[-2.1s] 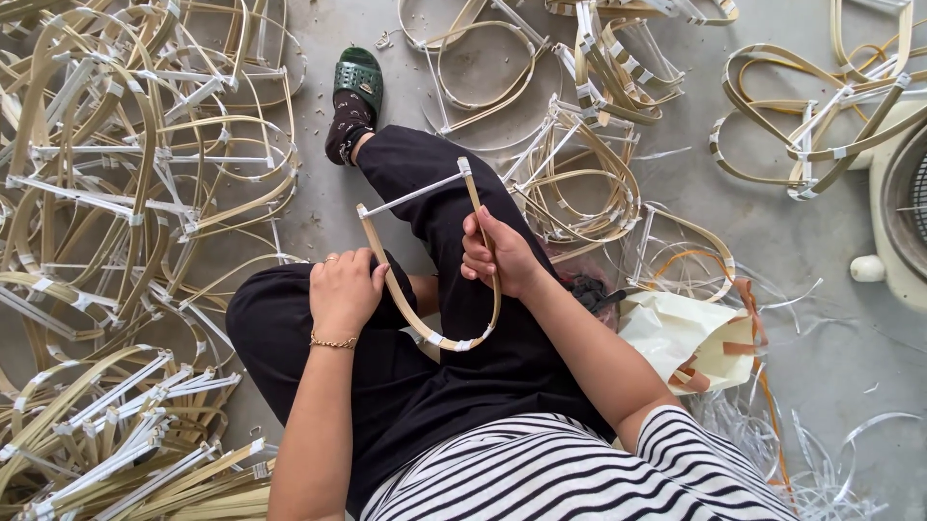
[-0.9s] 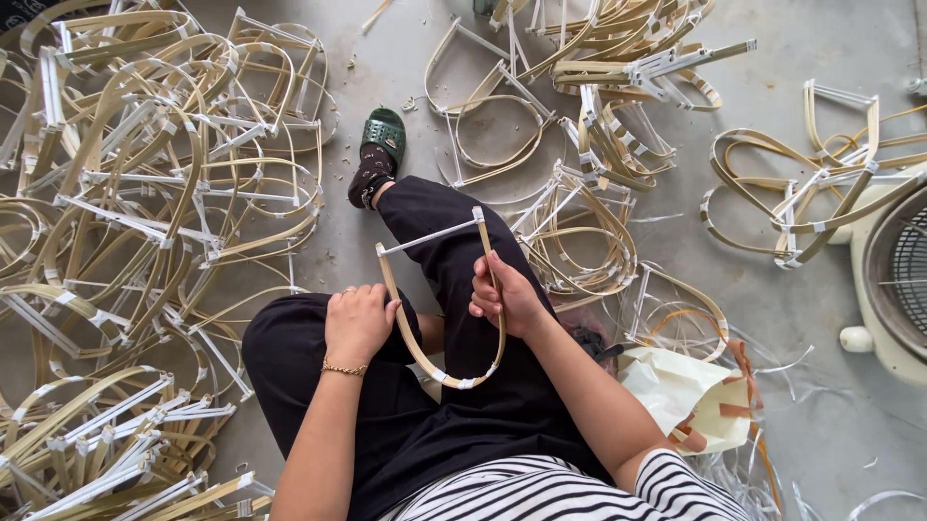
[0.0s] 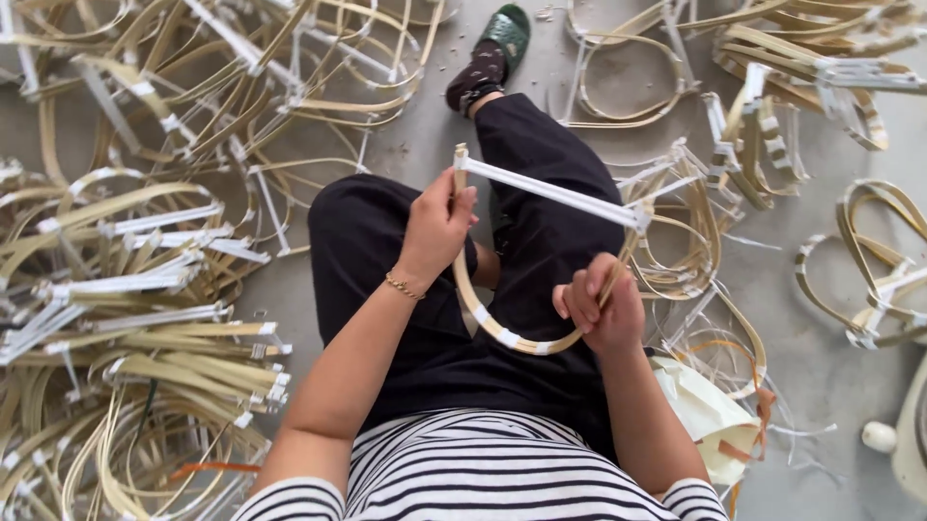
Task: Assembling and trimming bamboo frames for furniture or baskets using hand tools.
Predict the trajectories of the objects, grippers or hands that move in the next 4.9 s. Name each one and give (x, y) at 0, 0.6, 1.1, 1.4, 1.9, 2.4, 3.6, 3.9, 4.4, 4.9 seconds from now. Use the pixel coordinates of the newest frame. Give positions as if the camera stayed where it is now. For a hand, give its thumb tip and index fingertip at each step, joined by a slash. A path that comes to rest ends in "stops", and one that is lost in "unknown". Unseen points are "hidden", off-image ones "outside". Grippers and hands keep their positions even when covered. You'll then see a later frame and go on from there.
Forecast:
U-shaped bamboo frame with white crossbar: (542, 253) (533, 257) (621, 180) (629, 214) (647, 257) (591, 223) (756, 240) (730, 213) (642, 201) (568, 192)
left hand: (471, 187)/(466, 169) (469, 188)/(482, 165) (483, 232)/(482, 193) (510, 281)/(508, 230) (527, 310)/(533, 264) (496, 274)/(496, 238) (405, 172)/(391, 161) (540, 247)/(534, 189) (516, 210)/(523, 186) (514, 226)/(513, 177)
right hand: (637, 273)/(598, 292) (592, 329)/(571, 328) (704, 231)/(679, 202) (672, 215)/(660, 188) (654, 221)/(642, 196) (641, 231)/(632, 208) (784, 254)/(779, 258) (851, 303)/(800, 272) (779, 305)/(727, 256) (665, 174)/(630, 174)

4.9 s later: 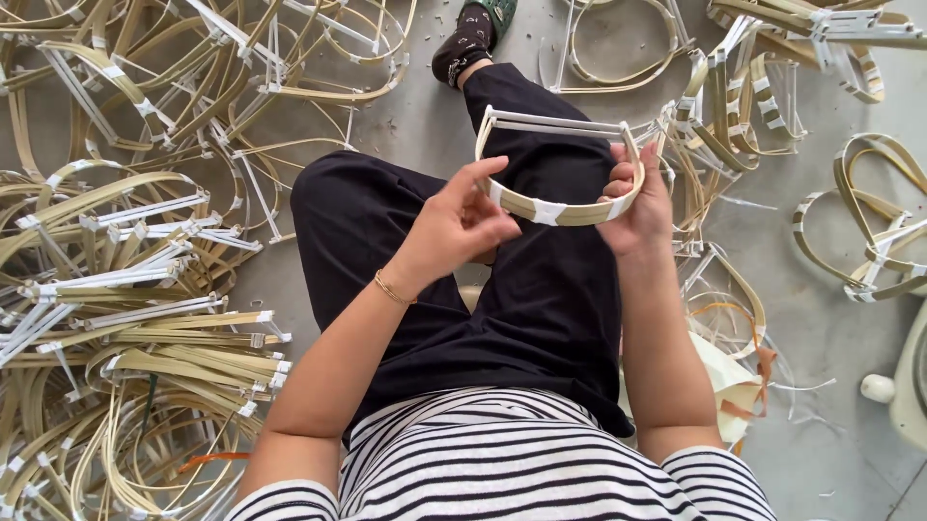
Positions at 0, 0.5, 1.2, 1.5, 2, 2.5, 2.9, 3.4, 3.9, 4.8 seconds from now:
U-shaped bamboo frame with white crossbar: (558, 171) (525, 205) (499, 268) (495, 270) (513, 224) (520, 241) (524, 261) (522, 262) (537, 223) (527, 223)
left hand: (502, 211)/(499, 159) (455, 205)/(450, 171) (483, 271)/(466, 289) (481, 273)/(464, 293) (481, 223)/(501, 230) (533, 256)/(533, 204) (528, 278)/(535, 244) (530, 282)/(526, 249) (504, 262)/(477, 255) (420, 170)/(406, 130)
right hand: (658, 146)/(622, 148) (567, 223)/(586, 166) (503, 284)/(495, 250) (498, 288)/(492, 253) (524, 242)/(538, 185) (576, 266)/(575, 224) (543, 276)/(549, 237) (548, 277)/(551, 243) (637, 160)/(575, 194) (600, 246)/(572, 234)

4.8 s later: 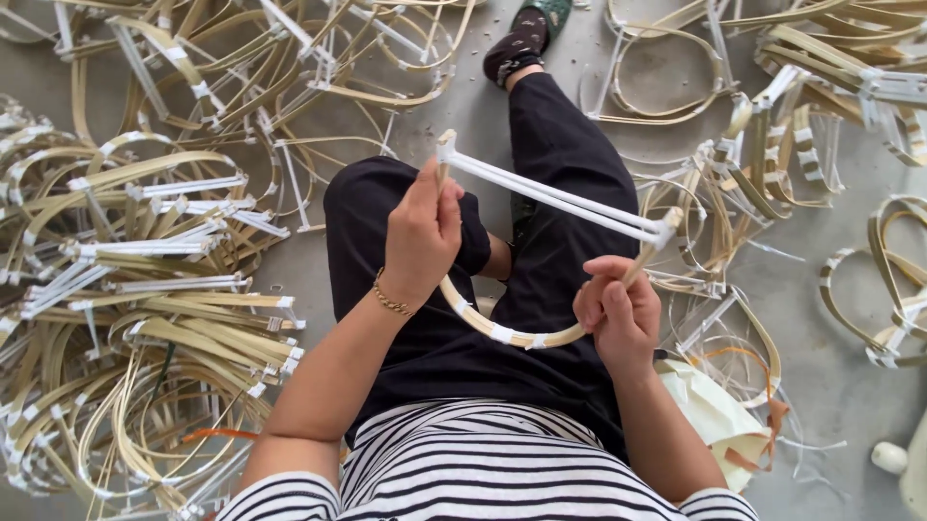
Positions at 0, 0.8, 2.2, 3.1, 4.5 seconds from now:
U-shaped bamboo frame with white crossbar: (547, 253) (520, 262) (561, 208) (550, 251) (527, 222)
left hand: (448, 187)/(441, 147) (446, 197)/(440, 158) (479, 168)/(505, 193) (477, 217)/(482, 201) (427, 164)/(443, 169)
right hand: (618, 287)/(591, 270) (569, 294)/(555, 273) (543, 312)/(544, 283) (591, 290)/(607, 253) (610, 262)/(575, 259)

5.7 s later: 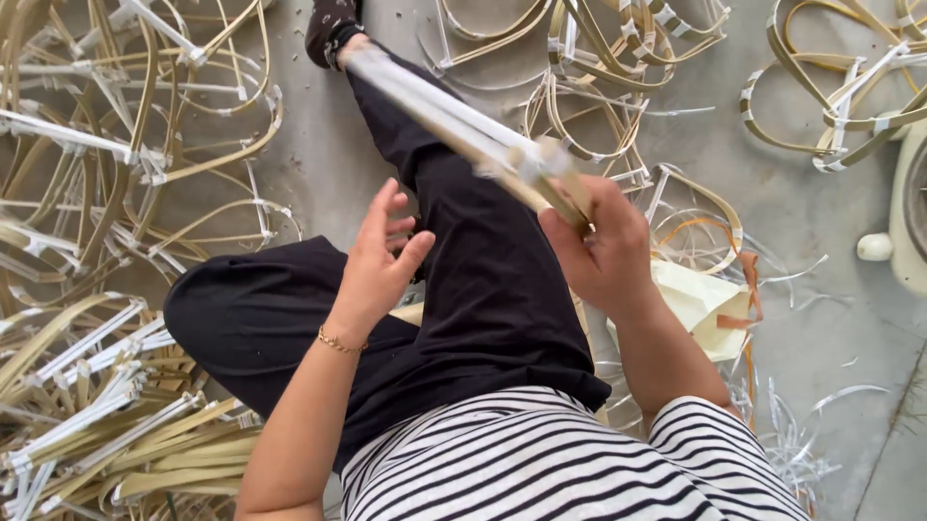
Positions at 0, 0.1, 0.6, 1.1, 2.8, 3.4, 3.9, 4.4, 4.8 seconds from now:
U-shaped bamboo frame with white crossbar: (485, 145) (439, 187) (433, 190) (389, 158) hidden hidden hidden hidden hidden
U-shaped bamboo frame with white crossbar: hidden hidden hidden hidden hidden (271, 217) (340, 184) (419, 148) (334, 219)
left hand: (425, 235)/(404, 190) (412, 230)/(392, 188) (367, 224)/(372, 192) (392, 261)/(394, 240) outside (234, 227)/(272, 205) (245, 249)/(267, 230) (427, 270)/(391, 221) (284, 187)/(257, 150)
right hand: (552, 206)/(566, 184) (543, 226)/(553, 203) (508, 240)/(511, 210) (486, 155)/(509, 107) (542, 72)/(538, 73) (383, 198)/(352, 163) (445, 90)/(398, 123) (462, 73)/(445, 68) (369, 195)/(347, 150)

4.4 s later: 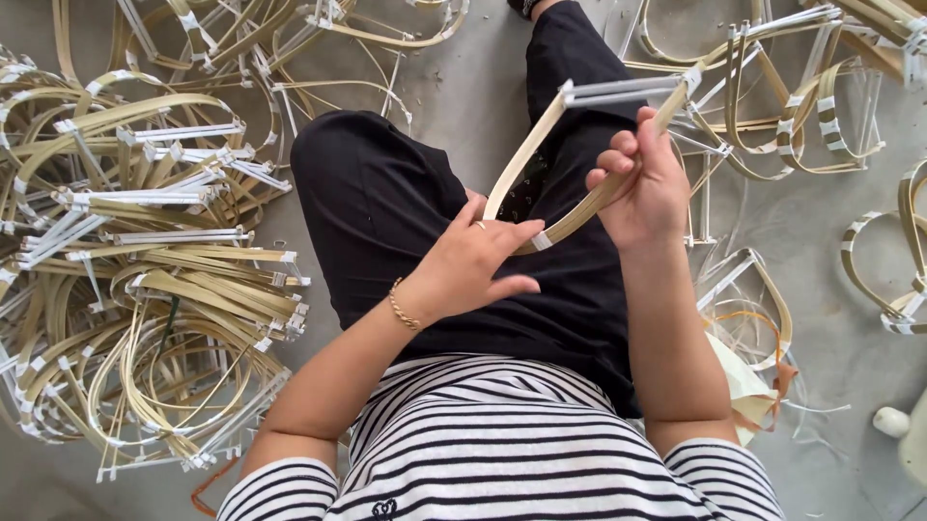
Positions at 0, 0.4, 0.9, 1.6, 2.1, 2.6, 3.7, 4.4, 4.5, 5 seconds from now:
U-shaped bamboo frame with white crossbar: (587, 166) (509, 186) (501, 226) (551, 93) (518, 236) (531, 240) (392, 208) (457, 230) (464, 233) (461, 252)
red-handled pruning shears: hidden hidden hidden hidden hidden hidden (681, 306) (639, 299) (632, 300) (627, 308)
left hand: (527, 273)/(529, 214) (485, 133)/(494, 91) (479, 144)/(479, 130) (518, 238)/(540, 207) (458, 170)/(430, 123) (441, 172)/(440, 126) (501, 149)/(510, 138) (542, 177)/(539, 181) (544, 175)/(540, 177) (543, 200)/(547, 202)
right hand: (658, 127)/(647, 114) (557, 184)/(574, 136) (525, 156)/(533, 156) (692, 139)/(627, 127) (622, 204)/(587, 196) (627, 239)/(602, 241) (746, 258)/(730, 250) (611, 297)/(620, 283) (617, 301)/(623, 293) (591, 290)/(595, 284)

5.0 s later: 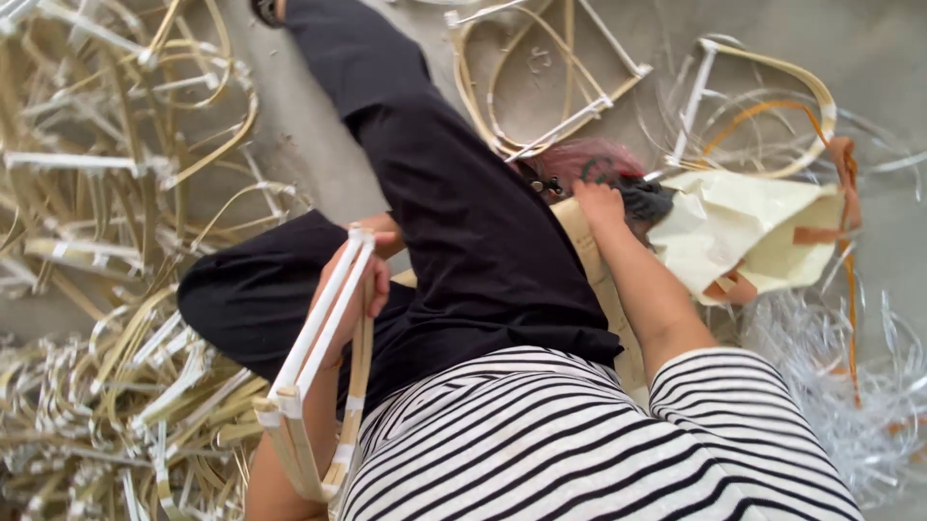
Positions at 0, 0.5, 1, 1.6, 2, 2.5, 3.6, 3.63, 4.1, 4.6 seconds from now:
U-shaped bamboo frame with white crossbar: (322, 369) (338, 388) (347, 405) (331, 402) (318, 428) (315, 438) (318, 386) (325, 384) (343, 441) (371, 379)
red-handled pruning shears: (626, 188) (624, 178) (463, 241) (453, 286) (392, 305) (392, 305) (495, 240) (502, 229) (389, 324) (416, 277)
left hand: (366, 253)/(384, 239) (351, 283)/(374, 267) (347, 299)/(366, 282) (281, 320)/(279, 308) (346, 417)/(327, 387) (378, 446)/(368, 425) (231, 307)/(195, 269) (234, 308)/(197, 261) (330, 317)/(340, 285) (353, 286)/(366, 261)
right hand: (576, 200)/(579, 189) (655, 194)/(659, 170) (510, 228)/(485, 200) (527, 301)/(475, 237) (404, 347)/(427, 357) (412, 407)/(459, 420) (546, 258)/(521, 197) (547, 258)/(524, 200) (467, 350)/(411, 280) (472, 299)/(439, 252)

